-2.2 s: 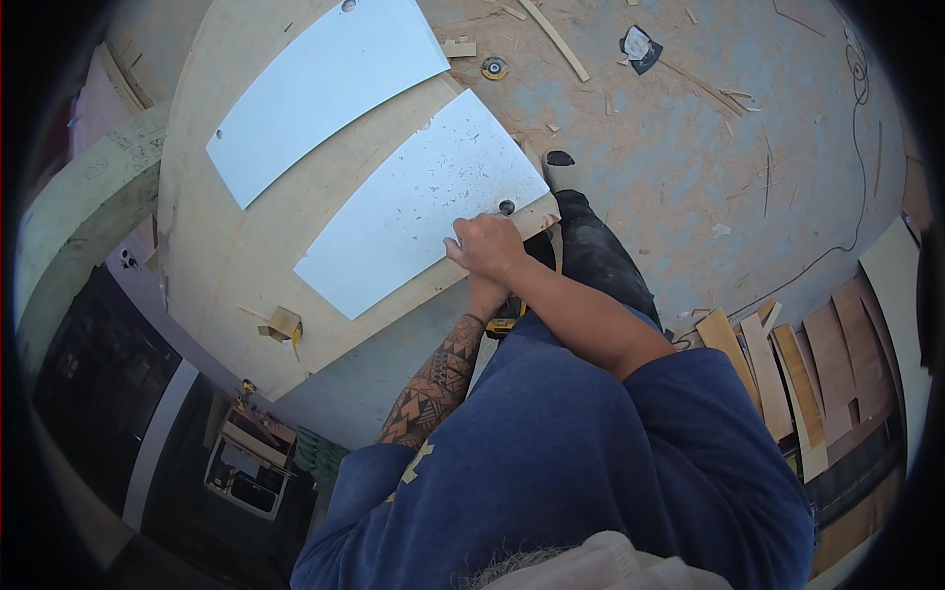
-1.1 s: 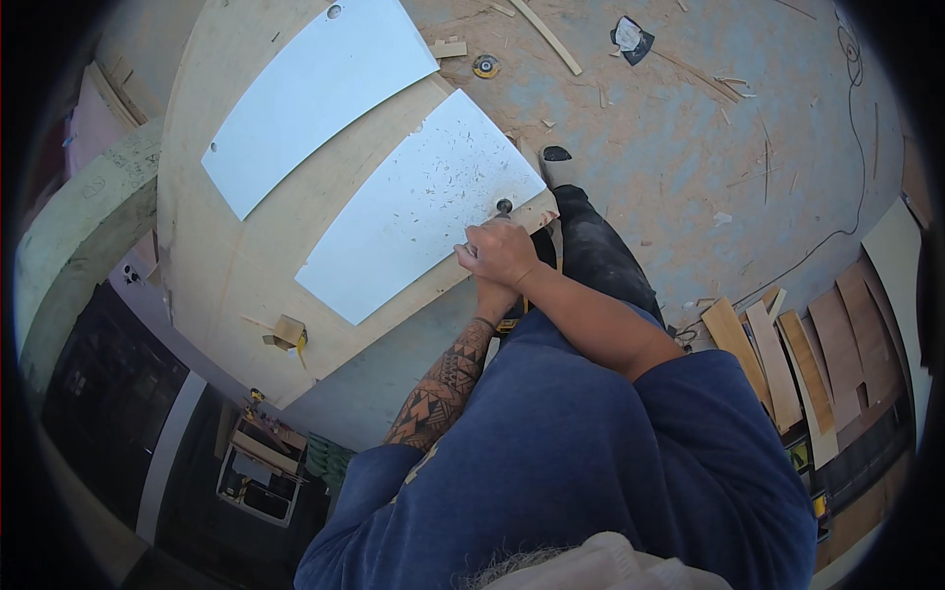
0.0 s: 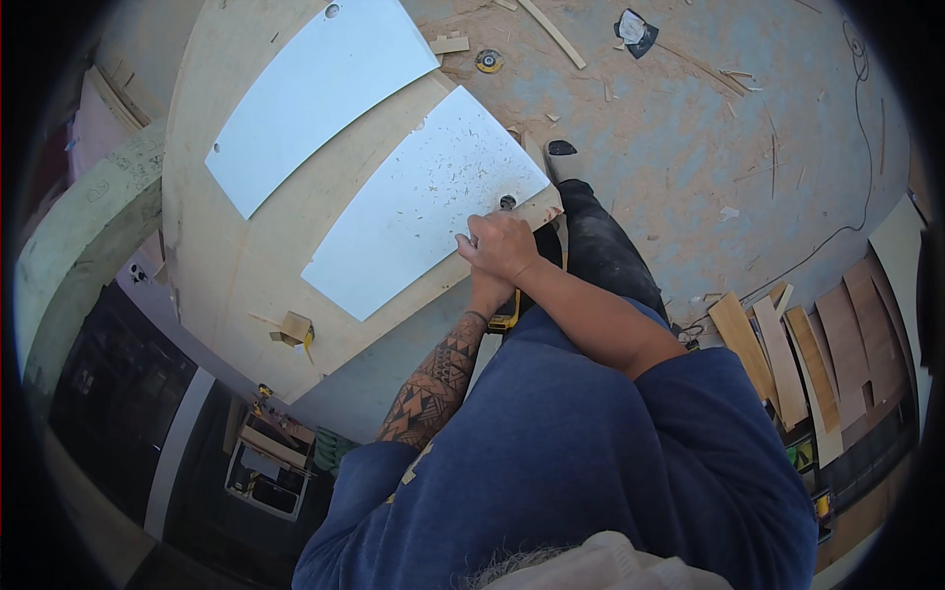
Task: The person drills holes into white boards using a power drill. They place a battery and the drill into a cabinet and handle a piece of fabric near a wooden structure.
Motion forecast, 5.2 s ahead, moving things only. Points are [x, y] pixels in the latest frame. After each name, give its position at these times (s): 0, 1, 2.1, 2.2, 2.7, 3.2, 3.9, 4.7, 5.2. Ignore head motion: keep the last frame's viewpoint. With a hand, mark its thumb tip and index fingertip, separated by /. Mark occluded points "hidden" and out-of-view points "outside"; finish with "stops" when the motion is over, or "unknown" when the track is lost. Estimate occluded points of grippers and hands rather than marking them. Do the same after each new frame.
yellow cordless drill with hole-boring bit: [498, 236] [484, 238] [448, 340] [443, 341] [464, 335] [473, 135] [473, 141] hidden hidden
large black and yellow battery pack: [503, 319] [507, 336] [494, 535] [509, 536] [520, 428] [739, 386] [811, 370] [756, 429] [725, 436]
left hand: [524, 258]/[511, 233] [511, 255]/[507, 258] [433, 414]/[441, 397] [440, 416]/[446, 400] [497, 407]/[493, 394] [723, 354]/[720, 338] [801, 310]/[799, 300] [743, 371]/[734, 364] [727, 379]/[726, 370]
right hand: [463, 235]/[479, 233] [514, 193]/[525, 192] [435, 357]/[430, 349] [434, 363]/[430, 354] [494, 349]/[486, 336] [502, 133]/[459, 120] [507, 152]/[492, 129] [631, 330]/[623, 320] [649, 392]/[647, 384]

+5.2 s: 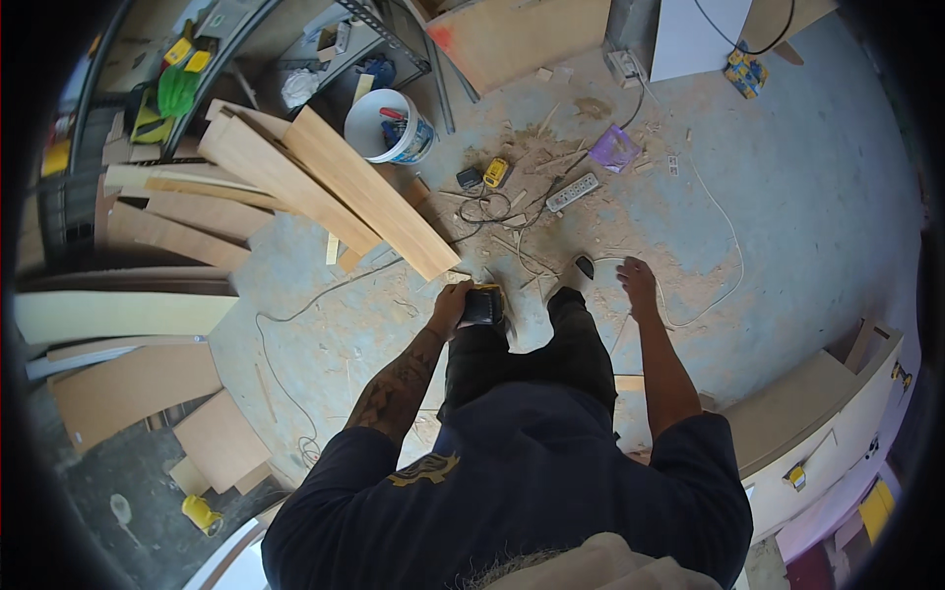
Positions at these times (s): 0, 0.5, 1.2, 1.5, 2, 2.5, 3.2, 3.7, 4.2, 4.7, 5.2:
large black and yellow battery pack: [481, 307] [506, 222] [500, 193] [500, 193] [500, 193] [500, 193] [506, 210] [500, 198] [531, 167] [531, 180] [515, 195]
black battery charger with cord: [470, 178] [470, 178] [479, 178] [464, 185] [521, 231] [511, 230] [560, 211] [553, 210] [542, 206] [542, 210] [526, 214]
small yellow battery pack: hidden hidden hidden hidden [506, 213] [492, 227] [480, 174] stops
left hand: [469, 277]/[472, 283] [513, 246]/[496, 239] [470, 168]/[468, 180] [455, 171]/[455, 179] [508, 223]/[515, 228] [488, 226]/[492, 226] [512, 243]/[500, 237] [489, 212]/[483, 212] [519, 184]/[528, 190] [520, 185]/[528, 190] [504, 200]/[511, 201]
right hand: [626, 257]/[623, 256] [524, 267]/[525, 269] [529, 240]/[525, 245] [517, 232]/[513, 238] [505, 234]/[529, 217] [499, 243]/[514, 222] [551, 215]/[574, 207] [554, 222]/[563, 203] [544, 208]/[549, 197] [540, 209]/[545, 199] [526, 214]/[530, 205]

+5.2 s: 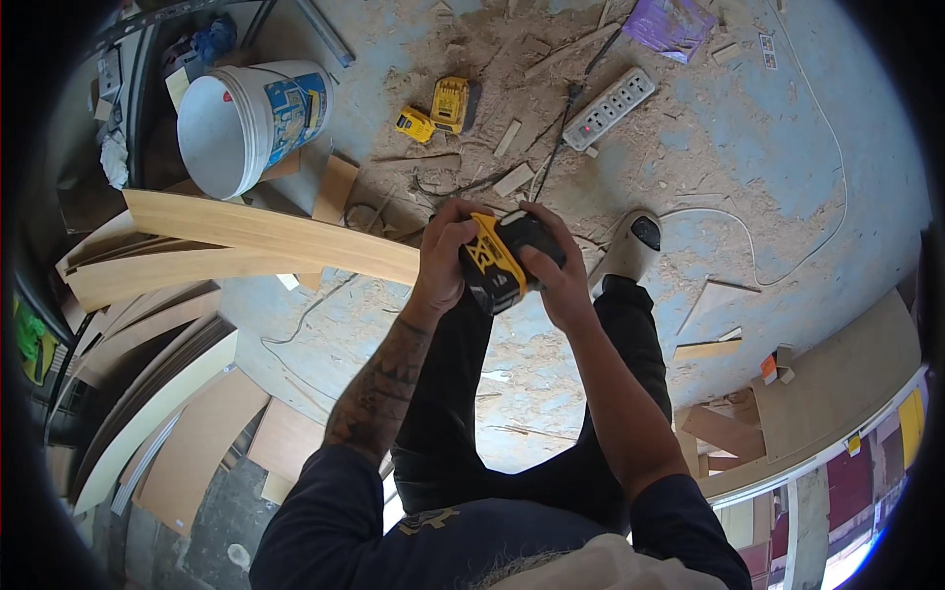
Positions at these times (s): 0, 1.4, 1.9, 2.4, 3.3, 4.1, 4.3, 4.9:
large black and yellow battery pack: [489, 265] [492, 145] stops
black battery charger with cord: [527, 243] [475, 139] stops
left hand: [470, 219]/[488, 210] [584, 130]/[575, 123] [582, 117]/[586, 114] [597, 123]/[596, 120] [592, 119]/[593, 116] [469, 95]/[427, 94] [447, 87]/[416, 100] [440, 93]/[441, 97]
right hand: [528, 248]/[529, 204] [522, 251]/[530, 236] [525, 253]/[533, 236] [521, 246]/[530, 229] [516, 242]/[525, 222] [494, 253]/[507, 234] [498, 257]/[510, 240] [497, 60]/[478, 19]

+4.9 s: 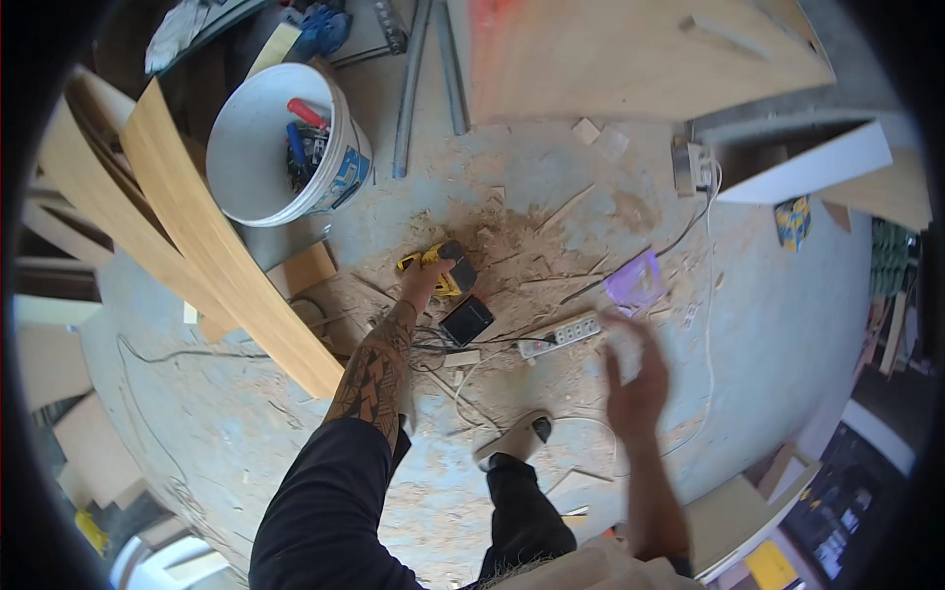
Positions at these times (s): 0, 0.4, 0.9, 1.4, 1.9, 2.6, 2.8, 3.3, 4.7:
small yellow battery pack: [408, 264] [434, 252] [400, 260] [223, 189] [252, 173] hidden hidden hidden hidden
chunky yellow battery pack with dark base: [450, 270] [471, 261] [440, 264] [266, 164] [286, 172] [292, 125] stops
yellow and black cordless drill: hidden hidden hidden [614, 63] [614, 63] [614, 63] [614, 63] [614, 63] [637, 32]
large black and yellow battery pack: hidden hidden hidden [579, 43] [579, 43] [579, 43] [579, 43] [579, 43] [561, 33]
left hand: [448, 257]/[440, 256] [478, 256]/[450, 246] [448, 280]/[414, 257] [270, 173]/[238, 173] [302, 159]/[286, 169] outside outside outside [624, 37]/[615, 33]
right hand: [602, 341]/[612, 315] outside outside outside outside outside outside [737, 9]/[738, 27] [737, 33]/[747, 50]

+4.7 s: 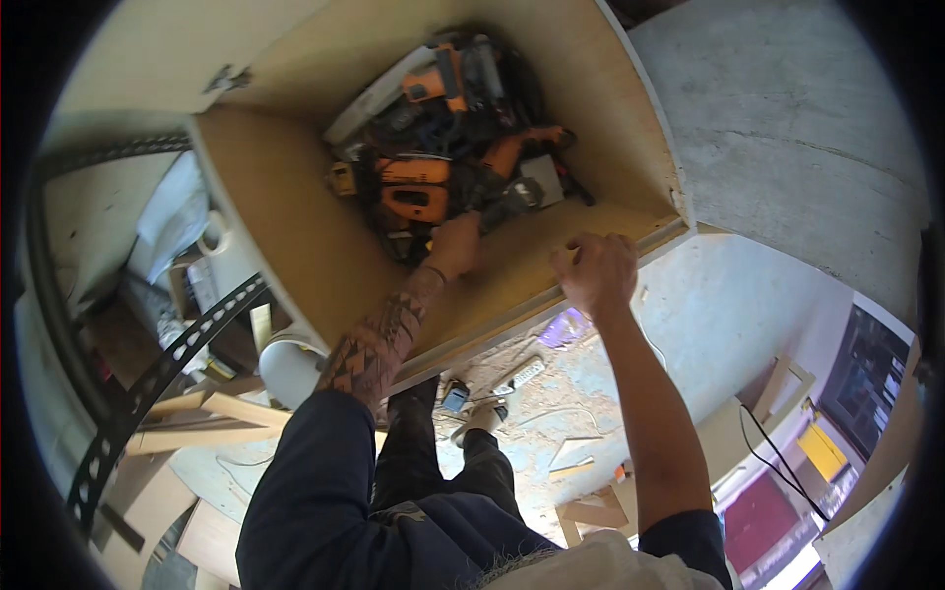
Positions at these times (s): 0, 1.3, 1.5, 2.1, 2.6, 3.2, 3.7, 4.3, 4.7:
yellow and black cordless drill: [490, 211] [512, 377] [528, 361] [454, 278] [478, 212] hidden hidden hidden hidden
large black and yellow battery pack: [433, 240] [383, 418] [392, 398] [335, 290] [335, 297] [310, 267] [619, 518] [600, 579] [606, 572]
left hand: [478, 236]/[473, 222] [329, 387]/[351, 376] [332, 342]/[343, 339] [317, 247]/[303, 251] [324, 257]/[309, 264] [286, 225]/[282, 217] [647, 519]/[635, 530] [632, 572]/[618, 571] [630, 567]/[615, 570]
right hand: [560, 247]/[577, 246] [466, 373]/[454, 345] [490, 357]/[470, 324] [456, 228]/[455, 235] [481, 201]/[485, 205] [396, 405]/[396, 383] [597, 579]/[615, 558] outside outside

